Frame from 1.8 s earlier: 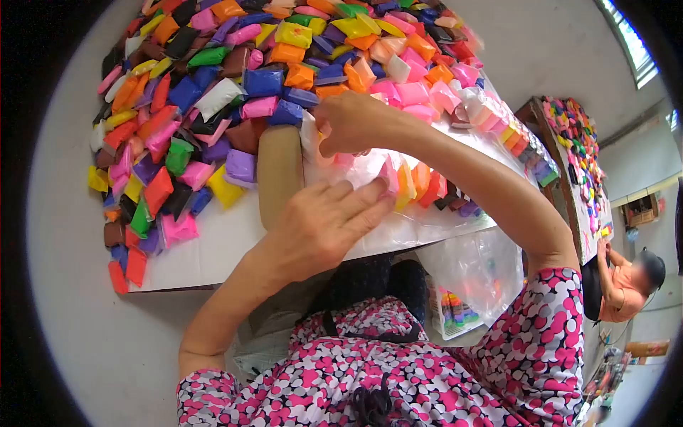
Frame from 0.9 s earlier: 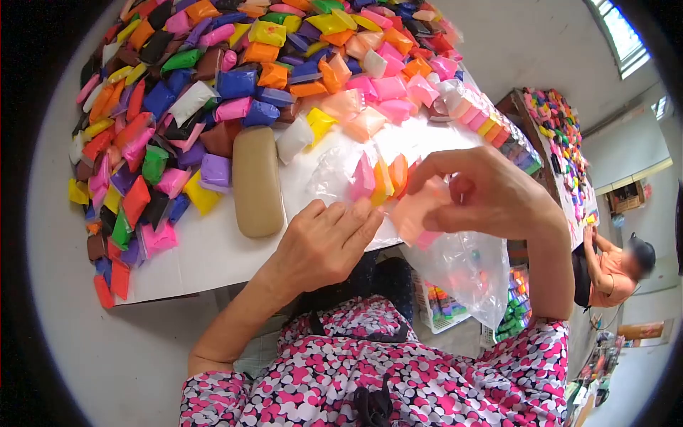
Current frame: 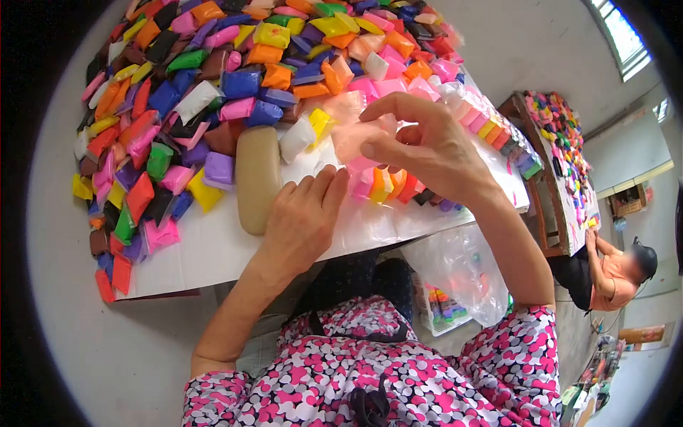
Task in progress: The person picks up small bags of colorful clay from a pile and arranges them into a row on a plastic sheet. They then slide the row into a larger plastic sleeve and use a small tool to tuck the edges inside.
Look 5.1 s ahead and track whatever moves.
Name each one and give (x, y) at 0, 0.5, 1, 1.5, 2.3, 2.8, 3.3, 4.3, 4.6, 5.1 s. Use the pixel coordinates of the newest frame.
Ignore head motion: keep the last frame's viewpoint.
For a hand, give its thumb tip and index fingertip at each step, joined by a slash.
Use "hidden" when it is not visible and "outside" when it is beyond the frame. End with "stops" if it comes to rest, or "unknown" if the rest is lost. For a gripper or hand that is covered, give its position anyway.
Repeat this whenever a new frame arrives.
peach and light pink clay packets: (360, 145) (351, 168) (346, 171) (347, 174) (349, 179) (334, 186) (349, 176) hidden hidden hidden
white clay packet: (297, 139) (297, 139) (297, 139) (297, 139) (297, 139) (297, 139) (295, 143) (338, 164) (338, 171) (333, 169)
clear plastic sleeve with row of colorful clay packets: (406, 189) (395, 199) (389, 200) (436, 175) (382, 203) (363, 204) (404, 176) (360, 201) stops
left hand: (330, 203)/(340, 173) (328, 204)/(329, 189) (324, 208)/(325, 193) (326, 203)/(328, 189) (320, 208)/(330, 188) (302, 196)/(309, 184) (291, 206)/(298, 193) (314, 198)/(320, 186) stops
right hand: (368, 145)/(369, 122) (364, 170)/(358, 146) (359, 170)/(354, 155) (335, 181)/(338, 173) (371, 190)/(351, 162) (347, 176)/(340, 164) (308, 132)/(307, 110) (346, 172)/(336, 143) (354, 170)/(348, 155) (341, 173)/(334, 150)

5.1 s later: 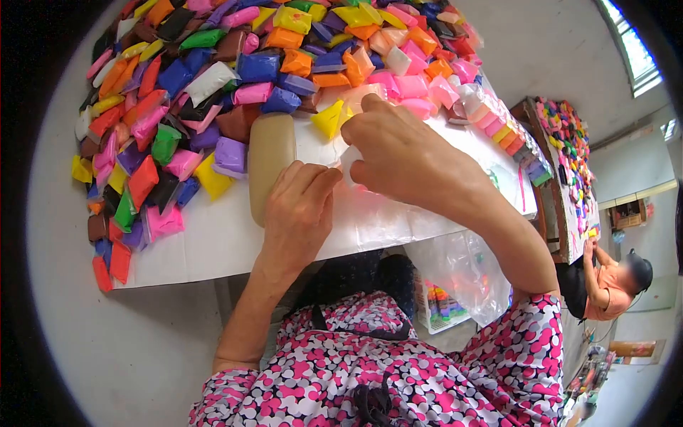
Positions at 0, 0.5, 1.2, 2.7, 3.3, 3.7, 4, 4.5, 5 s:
peach and light pink clay packets: hidden hidden hidden hidden (359, 168) (374, 178) (380, 183) (389, 182) (385, 186)
white clay packet: (351, 163) (339, 171) (339, 164) hidden (331, 156) (350, 162) (354, 169) (365, 173) (359, 183)
clear plastic sleeve with row of colorful clay packets: (379, 199) (457, 172) (385, 202) (422, 170) (416, 173) (430, 178) (433, 182) (441, 183) (428, 180)
left hand: (328, 187)/(337, 175) (318, 163)/(313, 144) (320, 153)/(315, 159) (309, 161)/(314, 147) (334, 183)/(321, 148) (357, 172)/(342, 165) (364, 166)/(351, 172) (353, 219)/(383, 135) (348, 211)/(363, 153)
right hand: (361, 168)/(354, 143) (351, 168)/(347, 159) (351, 165)/(346, 155) (337, 185)/(340, 167) (496, 177)/(495, 173) (501, 157)/(487, 170) (495, 158)/(489, 179) (491, 150)/(501, 147) (410, 198)/(420, 151)

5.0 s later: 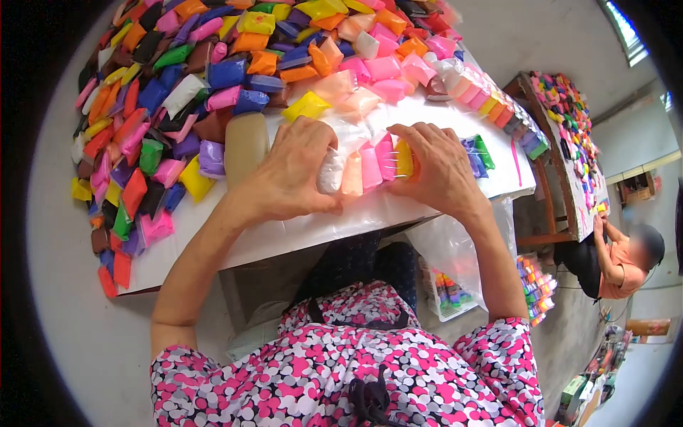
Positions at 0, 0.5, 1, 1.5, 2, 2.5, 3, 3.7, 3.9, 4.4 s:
peach and light pink clay packets: (361, 171) (359, 159) (360, 162) (349, 170) (346, 179) (346, 179) (355, 189) (342, 177) stops
white clay packet: (332, 171) (331, 161) (335, 161) (327, 169) (325, 182) (325, 190) (325, 189) (316, 186) stops
clear plastic sleeve with row of colorful clay packets: (404, 160) (405, 162) (389, 163) (418, 153) (413, 152) (414, 152) (399, 181) (387, 170) (386, 170) (383, 174)
left hand: (326, 200)/(336, 140) (347, 188)/(345, 128) (351, 196)/(348, 132) (308, 201)/(327, 114) (302, 166)/(313, 140) (304, 162)/(302, 156) (300, 163)/(305, 152) (325, 205)/(337, 141) (327, 200)/(324, 153) (340, 208)/(339, 149)
right hand: (390, 181)/(395, 131) (388, 185)/(395, 137) (368, 189)/(361, 138) (340, 202)/(325, 142) (343, 210)/(320, 166) (342, 210)/(321, 170) (317, 159)/(313, 157) (380, 199)/(359, 140) (380, 200)/(357, 147) (373, 203)/(357, 152)

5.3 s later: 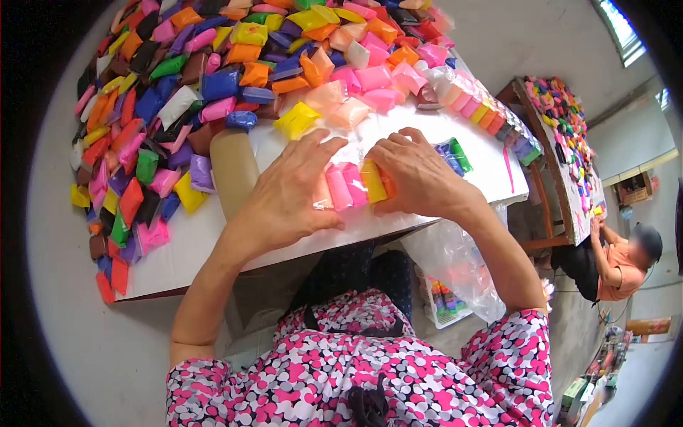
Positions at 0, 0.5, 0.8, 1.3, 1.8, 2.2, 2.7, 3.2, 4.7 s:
peach and light pink clay packets: (331, 189) (335, 191) (337, 193) (340, 192) (342, 189) hidden hidden hidden (336, 163)
clear plastic sleeve with row of colorful clay packets: (382, 180) (385, 178) (386, 178) (387, 177) (387, 177) (391, 171) (390, 170) (393, 152) (410, 170)
left hand: (336, 211)/(339, 146) (345, 216)/(351, 153) (346, 219)/(356, 152) (347, 212)/(356, 152) (354, 202)/(361, 157) (360, 196)/(367, 146) (363, 196)/(379, 144) (365, 151)/(387, 128) (424, 192)/(427, 150)
right hand: (379, 205)/(378, 169) (392, 204)/(377, 157) (404, 197)/(388, 146) (404, 197)/(394, 148) (402, 192)/(397, 162) (405, 191)/(392, 140) (421, 192)/(405, 146) (414, 162)/(414, 129) (481, 186)/(517, 150)

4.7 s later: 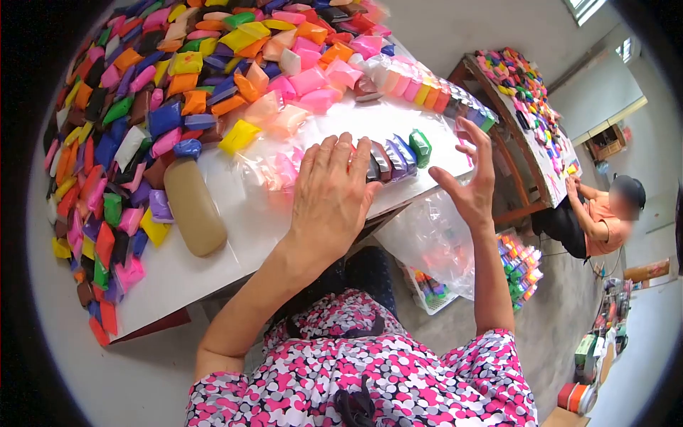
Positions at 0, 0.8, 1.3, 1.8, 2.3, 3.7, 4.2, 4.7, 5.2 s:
clear plastic sleeve with row of colorful clay packets: (352, 164) (359, 164) (337, 168) stops
left hand: (371, 184)/(365, 141) (352, 178)/(354, 136) (425, 170)/(424, 138) (424, 166)/(425, 154) (420, 170)/(424, 156) (425, 167)/(427, 155) (435, 183)/(442, 157) (280, 222)/(232, 165) (292, 198)/(269, 163)
right hand: (432, 167)/(463, 122) (415, 175)/(414, 154) (416, 175)/(413, 154) (439, 144)/(435, 134) (431, 130)/(430, 136) (440, 145)/(440, 156) (435, 142)/(435, 158) (376, 203)/(383, 182) (351, 192)/(337, 144)

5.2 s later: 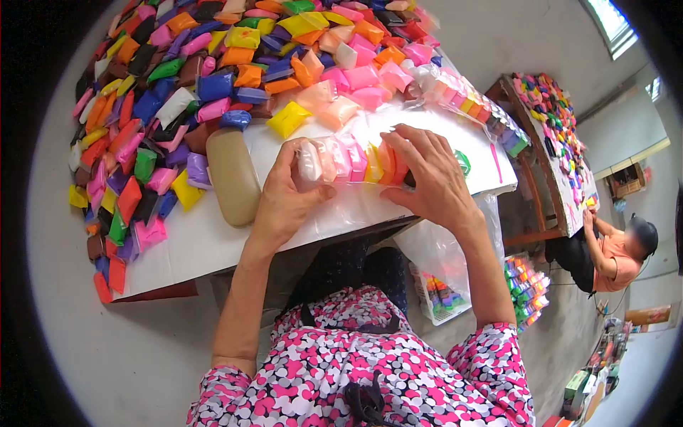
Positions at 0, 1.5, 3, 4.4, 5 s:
clear plastic sleeve with row of colorful clay packets: (386, 164) (373, 165) (381, 169) (401, 175) (428, 174)
left hand: (337, 184)/(318, 147) (339, 195)/(323, 149) (344, 199)/(309, 142) (401, 191)/(404, 151) (439, 195)/(437, 144)
right hand: (394, 188)/(389, 140) (348, 194)/(346, 142) (349, 210)/(337, 149) (433, 202)/(429, 150) (482, 195)/(487, 155)

